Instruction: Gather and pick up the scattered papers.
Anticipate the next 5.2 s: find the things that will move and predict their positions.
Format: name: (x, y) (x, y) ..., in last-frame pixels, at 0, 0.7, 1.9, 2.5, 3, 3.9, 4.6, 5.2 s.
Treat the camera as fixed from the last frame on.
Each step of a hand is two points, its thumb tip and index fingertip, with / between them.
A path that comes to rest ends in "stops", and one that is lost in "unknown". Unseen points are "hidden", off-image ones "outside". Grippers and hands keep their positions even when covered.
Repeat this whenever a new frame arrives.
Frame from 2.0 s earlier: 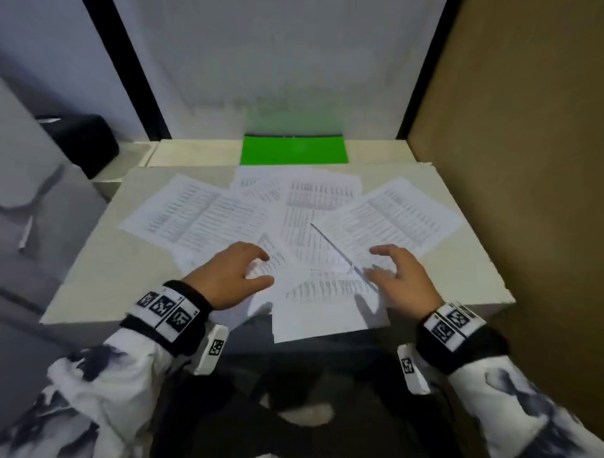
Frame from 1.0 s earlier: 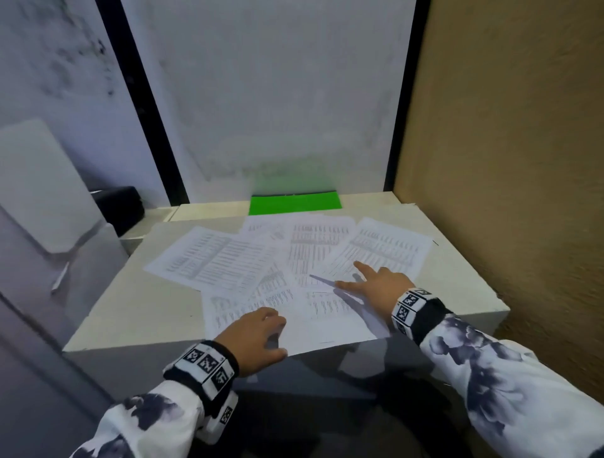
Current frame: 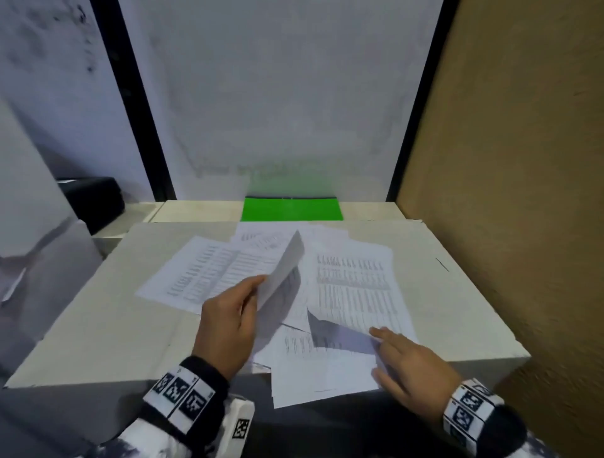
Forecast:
stack of printed papers: (302, 302) (320, 293) (306, 309) (316, 314) (313, 313) (287, 309) (280, 302) (253, 300)
left hand: (252, 295)/(266, 279) (353, 342)/(366, 345) (288, 325)/(258, 289) (308, 398)/(321, 326) (289, 301)/(256, 294) (257, 304)/(236, 310) (225, 306)/(219, 291) (200, 313)/(205, 287)
right hand: (371, 367)/(367, 338) (397, 387)/(392, 372) (368, 335)/(398, 306) (359, 337)/(383, 307) (337, 328)/(364, 303) (320, 297)/(349, 269) (361, 299)/(374, 290) (330, 291)/(351, 301)

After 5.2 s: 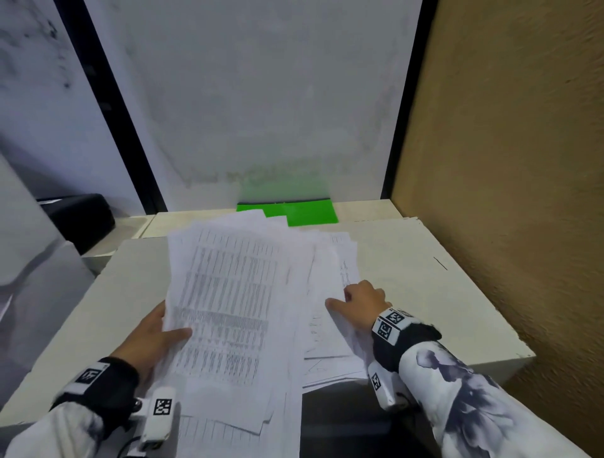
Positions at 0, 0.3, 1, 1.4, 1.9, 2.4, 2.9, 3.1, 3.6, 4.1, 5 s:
stack of printed papers: (245, 316) (252, 313) (262, 326) (268, 329) (270, 320) (263, 320) (270, 314) (258, 319) (229, 324) (284, 315) (314, 313)
left hand: (191, 334)/(195, 306) (196, 328)/(200, 305) (199, 342)/(202, 325) (211, 337)/(216, 322) (212, 352)/(211, 330) (201, 346)/(206, 330) (213, 329)/(223, 324) (228, 313)/(231, 306) (173, 335)/(178, 323) (242, 313)/(237, 312) (276, 317)/(276, 301)
right hand: (324, 301)/(347, 311) (336, 293)/(339, 291) (341, 318)/(348, 315) (357, 304)/(371, 303) (374, 280)/(377, 287) (442, 285)/(435, 298) (301, 334)/(308, 330) (253, 377)/(254, 369) (344, 297)/(347, 297) (331, 299)/(337, 288) (360, 318)/(362, 312)

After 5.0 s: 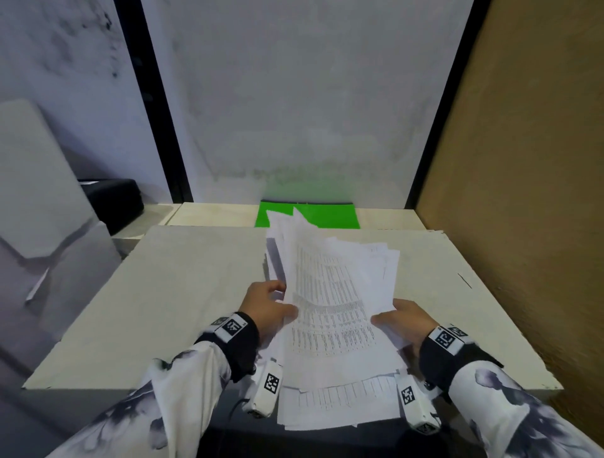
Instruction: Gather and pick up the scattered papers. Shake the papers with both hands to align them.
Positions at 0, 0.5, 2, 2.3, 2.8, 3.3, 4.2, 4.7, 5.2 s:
stack of printed papers: (332, 316) (328, 328) (312, 229) (313, 208) (309, 213) (321, 240) (424, 195) (423, 225) (421, 220)
left hand: (295, 316)/(296, 301) (290, 318)/(293, 300) (264, 271)/(260, 260) (257, 245)/(252, 228) (258, 230)/(253, 214) (284, 238)/(265, 217) (365, 206)/(351, 191) (373, 209)/(351, 184) (371, 207)/(335, 185)
right hand: (379, 327)/(380, 321) (372, 321)/(369, 322) (364, 280)/(364, 243) (357, 249)/(362, 225) (365, 217)/(368, 197) (369, 238)/(379, 215) (458, 240)/(470, 222) (473, 251)/(484, 229) (480, 242)/(484, 218)

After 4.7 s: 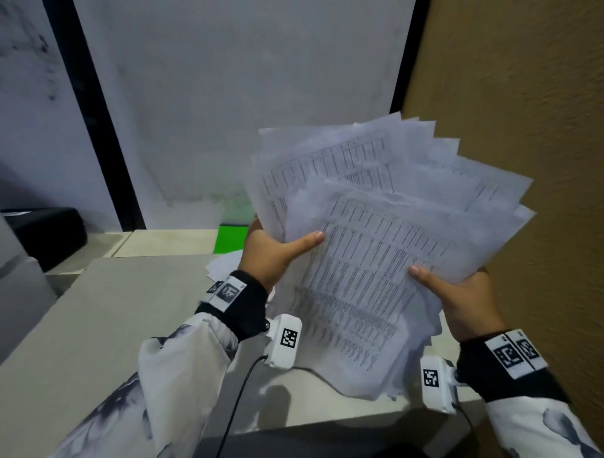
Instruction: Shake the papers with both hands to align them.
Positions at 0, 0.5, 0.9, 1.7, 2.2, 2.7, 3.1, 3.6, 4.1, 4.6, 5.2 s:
stack of printed papers: (368, 250) (365, 246) (352, 260) (351, 255) (347, 236) (349, 240) (361, 218) (360, 253) (359, 249) (381, 215) (366, 243)
left hand: (319, 237)/(299, 213) (316, 236)/(283, 214) (275, 204)/(266, 193) (308, 256)/(295, 233) (308, 236)/(296, 220) (295, 228)/(289, 210) (309, 225)/(299, 199) (316, 281)/(313, 264) (305, 313)/(298, 297) (308, 296)/(311, 279) (325, 268)/(316, 251)
right hand: (415, 273)/(423, 251) (417, 265)/(421, 240) (414, 277)/(417, 255) (408, 247)/(427, 227) (393, 264)/(398, 231) (397, 302)/(382, 284) (394, 260)/(393, 237) (392, 299)/(383, 302) (391, 306)/(387, 300) (413, 266)/(405, 236) (400, 289)/(397, 277)

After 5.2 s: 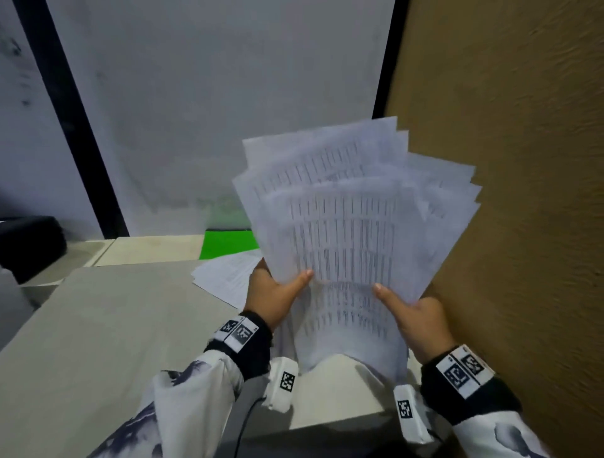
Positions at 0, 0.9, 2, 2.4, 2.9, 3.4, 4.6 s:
stack of printed papers: (349, 246) (364, 258) (370, 267) hidden hidden hidden hidden
left hand: (310, 271)/(300, 254) (316, 238)/(281, 206) (336, 239)/(310, 202) unknown
right hand: (382, 290)/(381, 278) (411, 268)/(425, 241) (402, 283)/(402, 267) unknown

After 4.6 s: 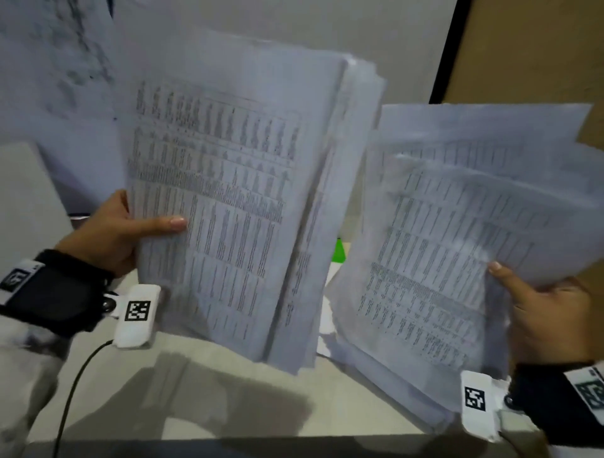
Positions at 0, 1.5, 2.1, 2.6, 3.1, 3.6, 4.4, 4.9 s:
stack of printed papers: hidden (484, 221) (470, 247) (503, 243) (490, 233) (459, 256) (370, 341) (337, 386)
single printed sheet: (327, 312) (327, 312) (327, 312) (335, 286) (309, 354) (240, 353) (314, 304) (303, 332)

